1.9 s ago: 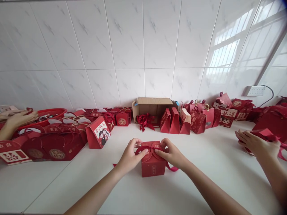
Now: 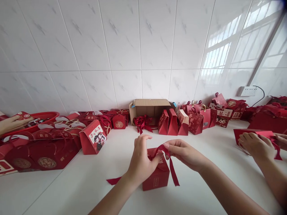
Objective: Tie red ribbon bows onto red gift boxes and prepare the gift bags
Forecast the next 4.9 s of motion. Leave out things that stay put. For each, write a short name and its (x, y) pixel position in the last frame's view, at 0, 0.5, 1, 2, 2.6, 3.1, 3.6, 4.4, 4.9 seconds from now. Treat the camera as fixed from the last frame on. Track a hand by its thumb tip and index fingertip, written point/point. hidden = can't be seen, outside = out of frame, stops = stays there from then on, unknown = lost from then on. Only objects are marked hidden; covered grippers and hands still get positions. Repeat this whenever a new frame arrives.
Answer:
square red gift box: (156, 171) (156, 170) (154, 171) (152, 172) (152, 175) (150, 173) (150, 173) (151, 171) (148, 178)
red satin ribbon: (161, 151) (154, 152) (153, 153) (146, 151) (146, 155) (154, 149) (147, 153) (148, 151) (153, 162)
left hand: (157, 150)/(153, 139) (150, 150)/(148, 137) (143, 154)/(139, 157) (146, 139)/(144, 152) (149, 136)/(151, 153) (151, 148)/(150, 150) (147, 154)/(145, 155) (146, 150)/(145, 151) (148, 159)/(149, 161)
right hand: (165, 144)/(168, 156) (154, 154)/(154, 161) (155, 153)/(153, 156) (153, 151)/(151, 157) (150, 156)/(149, 163) (149, 151)/(157, 162) (150, 151)/(149, 152) (148, 152)/(148, 161) (156, 156)/(152, 161)

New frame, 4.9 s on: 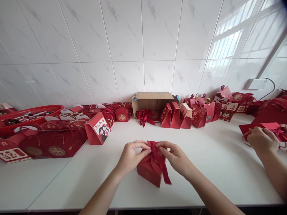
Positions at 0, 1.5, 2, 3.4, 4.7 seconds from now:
square red gift box: (151, 167) (152, 174) (152, 172) (154, 175) (153, 175)
red satin ribbon: (156, 152) (154, 164) (154, 162) stops
left hand: (151, 150)/(152, 151) (153, 152)/(149, 160) (152, 154)/(144, 154) (156, 156)/(148, 157) (157, 159)/(148, 159)
right hand: (159, 146)/(154, 151) (164, 162)/(149, 170) (163, 154)/(157, 158) (157, 151)/(162, 158) (162, 146)/(167, 154)

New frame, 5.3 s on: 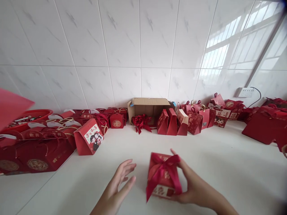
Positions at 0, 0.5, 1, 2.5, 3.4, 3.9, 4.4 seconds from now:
square red gift box: (164, 176) (225, 145) (225, 145) (225, 145) hidden hidden hidden
red satin ribbon: (163, 166) (225, 136) (225, 136) (225, 136) hidden hidden hidden
set of three red triangular gift bags: (173, 122) (173, 122) (171, 123) (144, 93) stops
red gift bag with couple picture: (89, 137) (89, 137) (89, 137) (89, 137) (89, 137) (94, 136) (109, 133)
plain red gift bag: (11, 107) (11, 107) (11, 107) (11, 107) (11, 107) (58, 154) (102, 142)
left hand: (131, 174)/(131, 163) (142, 179)/(143, 156) (161, 130)/(157, 122) unknown
right hand: (174, 199)/(174, 151) (191, 129)/(201, 117) unknown

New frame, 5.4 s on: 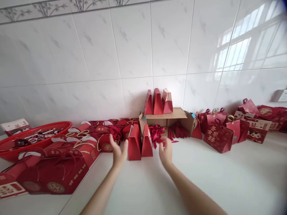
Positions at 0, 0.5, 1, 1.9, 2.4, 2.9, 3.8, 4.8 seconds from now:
set of three red triangular gift bags: (158, 102) (158, 102) (157, 101) (126, 188) (124, 193) (116, 199) (106, 189) (116, 174)
red gift bag with couple picture: (147, 142) (147, 142) (147, 142) (147, 142) (147, 142) (147, 142) (147, 142) (159, 144)
plain red gift bag: (135, 143) (135, 143) (135, 143) (135, 143) (135, 143) (135, 143) (135, 143) (151, 150)
left hand: (127, 139)/(111, 133) (149, 115)/(143, 103) (148, 102)/(147, 100) outside/(106, 194) unknown
right hand: (163, 141)/(161, 138) (168, 108)/(172, 101) (169, 105)/(167, 104) (149, 183)/(140, 168) (153, 196)/(146, 179) (151, 205)/(144, 186) (132, 209)/(128, 187) (158, 153)/(162, 143)

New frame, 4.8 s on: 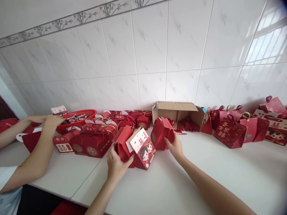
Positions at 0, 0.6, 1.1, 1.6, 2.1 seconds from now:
set of three red triangular gift bags: (132, 148) (137, 145) (128, 157) stops
red gift bag with couple picture: (167, 132) (169, 140) (151, 131) (150, 127) hidden
plain red gift bag: (160, 134) (162, 142) (146, 133) (145, 128) hidden
left hand: (131, 154)/(115, 143) (138, 154)/(123, 140) (108, 174)/(101, 164) (117, 170)/(105, 156) (124, 170)/(114, 163)
right hand: (166, 137)/(170, 130) (169, 145)/(172, 135) (156, 134)/(159, 126) (147, 148)/(157, 131) unknown

